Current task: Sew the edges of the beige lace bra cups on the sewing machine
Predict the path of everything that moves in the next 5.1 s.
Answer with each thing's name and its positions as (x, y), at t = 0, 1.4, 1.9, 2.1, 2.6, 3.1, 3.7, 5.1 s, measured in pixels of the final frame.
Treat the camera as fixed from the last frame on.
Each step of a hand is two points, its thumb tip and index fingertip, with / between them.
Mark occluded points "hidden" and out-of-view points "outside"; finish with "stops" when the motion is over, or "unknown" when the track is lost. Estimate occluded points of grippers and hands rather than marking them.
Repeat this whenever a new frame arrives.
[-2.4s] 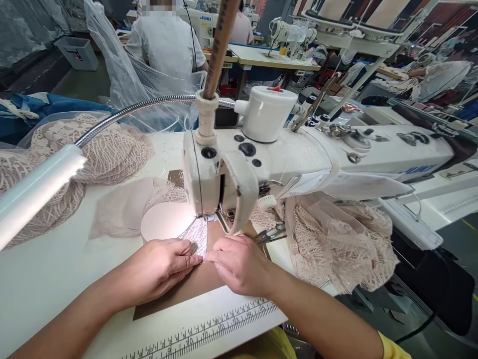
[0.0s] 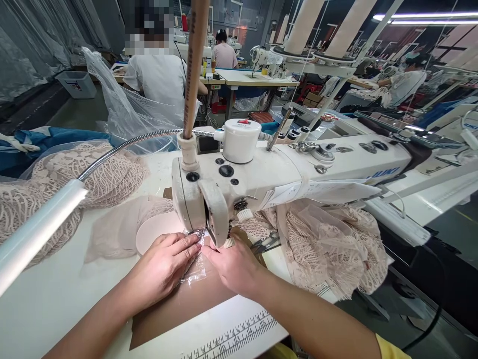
beige lace bra with padded cups: (151, 234) (137, 251) (140, 254) (140, 253) (138, 252) (138, 250) (139, 250) (123, 258)
left hand: (190, 258)/(204, 249) (189, 260)/(192, 255) (199, 257)/(205, 243) (199, 258)/(205, 243) (198, 261)/(203, 249) (197, 259)/(196, 252) (196, 256)/(203, 246) (167, 266)/(179, 269)
right hand: (219, 257)/(207, 254) (216, 253)/(205, 249) (212, 255)/(209, 257) (212, 256)/(212, 260) (217, 260)/(212, 262) (218, 260)/(208, 258) (217, 265)/(214, 266) (273, 254)/(256, 248)

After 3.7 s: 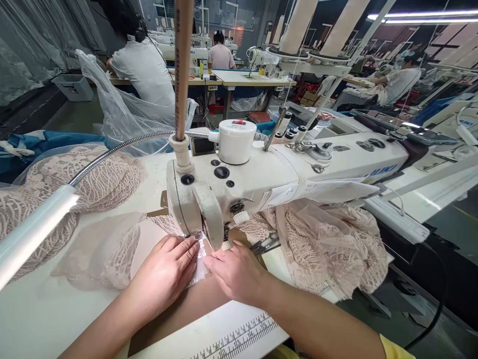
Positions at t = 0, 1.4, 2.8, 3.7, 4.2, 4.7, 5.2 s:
beige lace bra with padded cups: (136, 254) (119, 263) (153, 341) (154, 340) (155, 346) (157, 344) (168, 327)
metal thread snips: (267, 243) (265, 248) (200, 281) (199, 282) (191, 291) (190, 290) (206, 274)
left hand: (195, 259)/(202, 249) (165, 270)/(178, 273) (174, 293)/(164, 310) (176, 302)/(177, 314) (181, 306)/(166, 322) (183, 304)/(180, 309) (132, 352)/(148, 328)
right hand: (217, 268)/(213, 269) (273, 255)/(255, 250) (192, 290)/(180, 277) (192, 290)/(187, 283) (185, 301)/(178, 295) (181, 304)/(178, 280) (206, 290)/(211, 288)

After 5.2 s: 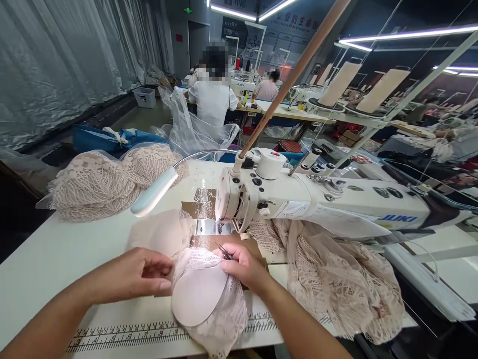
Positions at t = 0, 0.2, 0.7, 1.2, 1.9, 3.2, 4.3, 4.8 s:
metal thread snips: (226, 253) (226, 255) (222, 260) (224, 257) (218, 261) (221, 258) (222, 260) (218, 260)
left hand: (171, 283)/(177, 277) (186, 283)/(195, 276) (201, 260)/(196, 269) (206, 262)/(206, 268) (208, 265)/(204, 278) (208, 269)/(209, 257) (208, 262)/(208, 272) (208, 262)/(204, 275)
right hand: (222, 266)/(226, 266) (224, 269)/(224, 267) (214, 270)/(217, 269) (216, 264)/(217, 263) (212, 268)/(207, 261) (217, 270)/(213, 253) (215, 267)/(212, 259) (212, 263)/(208, 261)

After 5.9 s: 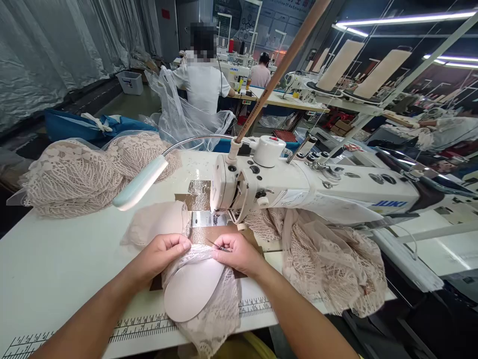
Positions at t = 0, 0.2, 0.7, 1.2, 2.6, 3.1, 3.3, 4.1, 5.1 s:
beige lace bra with padded cups: (188, 274) (188, 275) (189, 279) (190, 278) (205, 274) (205, 291) stops
metal thread snips: (221, 246) (222, 246) (221, 251) (220, 247) (227, 274) (217, 244) (219, 241) (216, 246) (216, 234)
left hand: (193, 243)/(186, 257) (181, 243)/(180, 250) (210, 260)/(211, 240) (210, 254)/(194, 265) (195, 232)/(194, 236) (198, 250)/(200, 245) (205, 249)/(197, 247) (208, 249)/(189, 255) (210, 252)/(192, 258)
right hand: (211, 256)/(214, 256) (212, 255)/(214, 257) (212, 257)/(213, 258) (213, 254)/(210, 250) (239, 274)/(238, 279) (205, 248)/(213, 256) (208, 243)/(210, 253) (208, 250)/(205, 245) (209, 241)/(208, 236)

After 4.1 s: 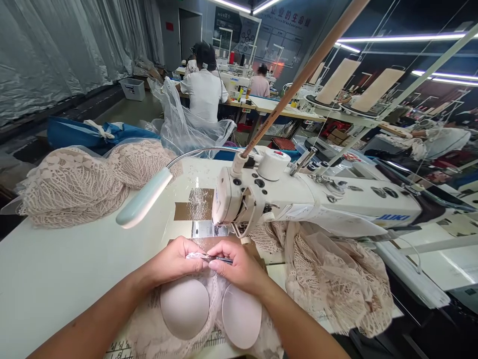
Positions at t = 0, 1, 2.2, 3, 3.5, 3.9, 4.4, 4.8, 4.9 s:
metal thread snips: (218, 259) (217, 247) (217, 248) (214, 247) (216, 251) (218, 254) (219, 249) (219, 256) (217, 257)
left hand: (210, 264)/(190, 269) (212, 266)/(192, 273) (206, 259)/(199, 265) (210, 259)/(197, 273) (201, 265)/(192, 271) (201, 265)/(197, 262) (210, 262)/(197, 266) (209, 260)/(203, 269) (208, 261)/(202, 271)
right hand: (209, 264)/(206, 259) (210, 254)/(209, 248) (217, 249)/(208, 245) (208, 258)/(207, 250) unknown

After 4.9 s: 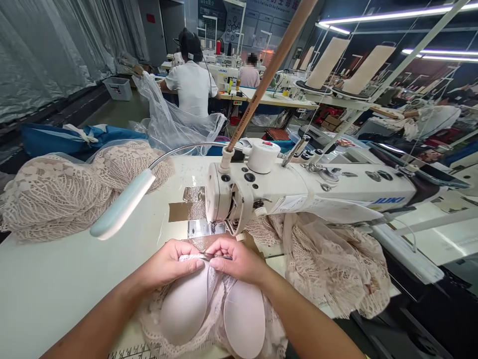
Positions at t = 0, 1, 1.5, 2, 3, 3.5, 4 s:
beige lace bra with padded cups: (211, 307) (210, 320) (210, 293) hidden hidden hidden hidden
metal thread snips: (214, 256) (258, 269) (256, 276) (120, 231) (237, 288) hidden hidden
left hand: (204, 262)/(199, 272) (190, 283)/(177, 285) unknown
right hand: (210, 263)/(207, 258) (251, 278)/(251, 274) (251, 285)/(255, 285) (106, 237)/(104, 242) (228, 284)/(215, 275) unknown

